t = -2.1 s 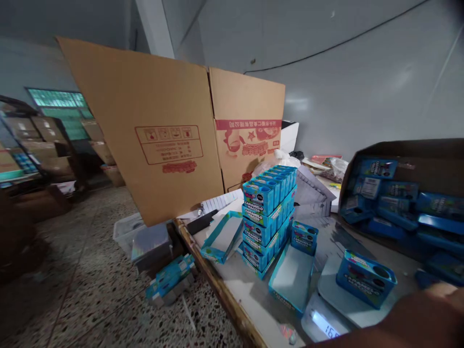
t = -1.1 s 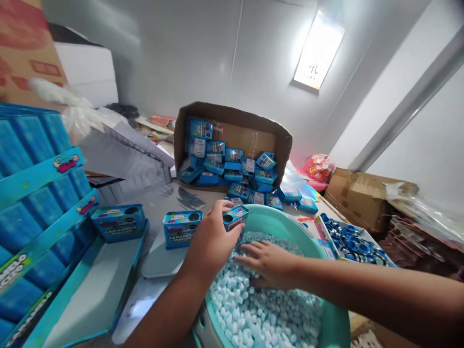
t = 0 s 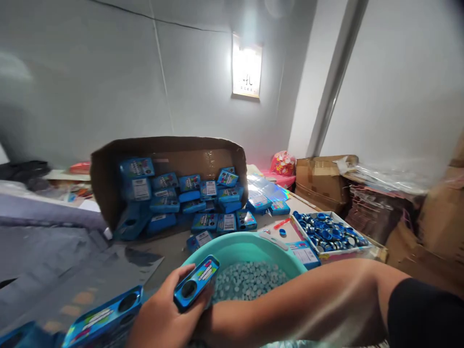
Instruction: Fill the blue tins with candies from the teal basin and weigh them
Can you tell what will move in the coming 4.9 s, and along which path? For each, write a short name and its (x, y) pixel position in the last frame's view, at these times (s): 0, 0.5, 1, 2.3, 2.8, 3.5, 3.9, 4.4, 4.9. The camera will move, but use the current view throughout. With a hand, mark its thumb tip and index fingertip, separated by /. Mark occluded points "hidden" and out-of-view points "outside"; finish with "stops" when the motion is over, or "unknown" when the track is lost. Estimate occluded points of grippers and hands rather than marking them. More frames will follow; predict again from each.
blue candy tin: (197, 285) (194, 283) (191, 280) (212, 302) (210, 306) (209, 306) (206, 308) (205, 305) (208, 300)
handful of blue and white candies: hidden hidden (199, 327) (204, 260) (204, 260) (203, 268) (203, 264) (199, 272) (189, 289)

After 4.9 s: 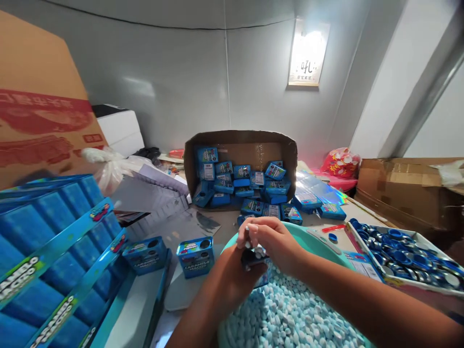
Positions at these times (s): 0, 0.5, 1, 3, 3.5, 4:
blue candy tin: (256, 264) (250, 256) hidden (255, 256) hidden hidden
left hand: (260, 264)/(262, 250) (257, 263)/(251, 248) (252, 277)/(249, 242) (249, 281)/(250, 259) (247, 277)/(249, 259) (252, 266)/(250, 249)
right hand: (246, 228)/(255, 250) (246, 245)/(254, 257) (247, 263)/(257, 259) unknown

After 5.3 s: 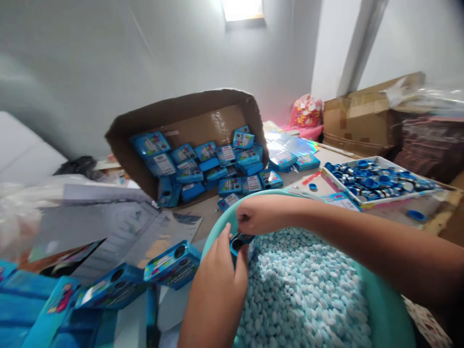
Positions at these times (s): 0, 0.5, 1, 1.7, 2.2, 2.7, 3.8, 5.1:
blue candy tin: (174, 266) (174, 266) (174, 266) (172, 251) (175, 257) (180, 257) (168, 279) (170, 281)
blue candy tin: (243, 246) (248, 240) (230, 267) stops
left hand: (240, 243)/(230, 225) (242, 263)/(235, 233) (197, 269)/(190, 228) (168, 266)/(156, 244) (191, 282)/(209, 264) (189, 280)/(204, 263) (174, 288)/(160, 255) outside/(65, 288)

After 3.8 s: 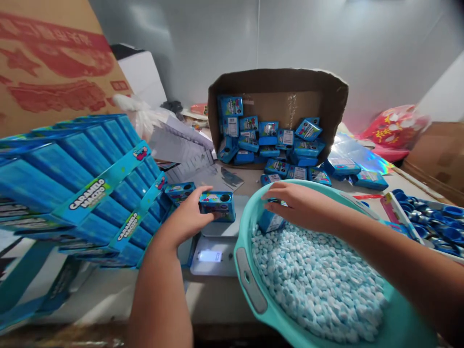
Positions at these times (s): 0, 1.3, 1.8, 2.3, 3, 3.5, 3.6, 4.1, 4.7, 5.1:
blue candy tin: (218, 206) (218, 208) (218, 208) (218, 208) (218, 208) (218, 208) (218, 208) (218, 208) (221, 204) (182, 196)
left hand: (220, 212)/(216, 188) (150, 174)/(174, 175) (143, 175)/(172, 172) (160, 177)/(186, 173) (163, 176)/(184, 175) (171, 177)/(185, 175) (175, 177)/(187, 175) (204, 182)/(202, 175) (232, 200)/(224, 191) (194, 194)/(184, 188)
right hand: (266, 208)/(262, 208) (282, 266)/(282, 267) (263, 241)/(258, 237) (221, 193)/(216, 193) (296, 262)/(280, 252) (289, 275)/(277, 256) (288, 272)/(278, 257) (285, 262)/(283, 260) stops

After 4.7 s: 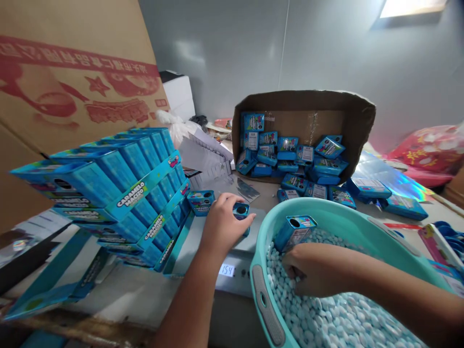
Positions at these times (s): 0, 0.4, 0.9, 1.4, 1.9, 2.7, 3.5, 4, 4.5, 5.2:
blue candy tin: (239, 215) (203, 203) (206, 201) (210, 201) (207, 201) (184, 216) stops
blue candy tin: (294, 233) (294, 233) (294, 233) (290, 232) (291, 233) hidden (237, 219) stops
left hand: (251, 212)/(244, 202) (214, 202)/(206, 195) (216, 204)/(206, 191) (216, 204)/(213, 187) (213, 199)/(214, 186) (231, 191)/(239, 200) (198, 184)/(200, 184) (204, 185)/(212, 189) (226, 188)/(236, 194) (221, 185)/(236, 192)
right hand: (305, 291)/(299, 285) (305, 292)/(300, 283) (300, 288)/(297, 283) (308, 227)/(285, 218) (296, 233)/(304, 239) unknown

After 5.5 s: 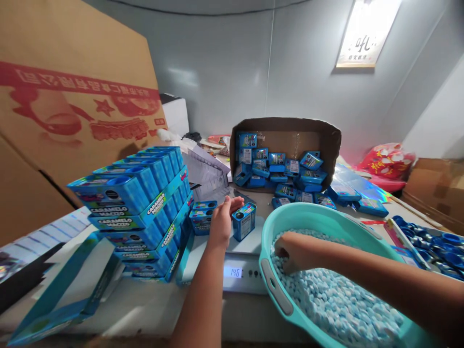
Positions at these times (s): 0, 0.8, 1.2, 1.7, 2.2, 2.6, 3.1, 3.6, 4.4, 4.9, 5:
left hand: (231, 194)/(242, 200) (228, 197)/(237, 203) (231, 199)/(239, 204) (225, 196)/(235, 199) (222, 196)/(232, 199) (224, 195)/(232, 200) (224, 194)/(233, 200) (223, 194)/(233, 199) (235, 199)/(236, 198) (263, 216)/(262, 209) (309, 274)/(314, 266)
right hand: (289, 271)/(285, 266) (242, 213)/(237, 213) (244, 209)/(237, 210) (280, 270)/(272, 244) (291, 277)/(283, 272) (290, 244)/(289, 248) (260, 217)/(256, 217) (254, 213)/(245, 214) (304, 260)/(297, 260) (299, 246)/(289, 243) (301, 249)/(294, 248)

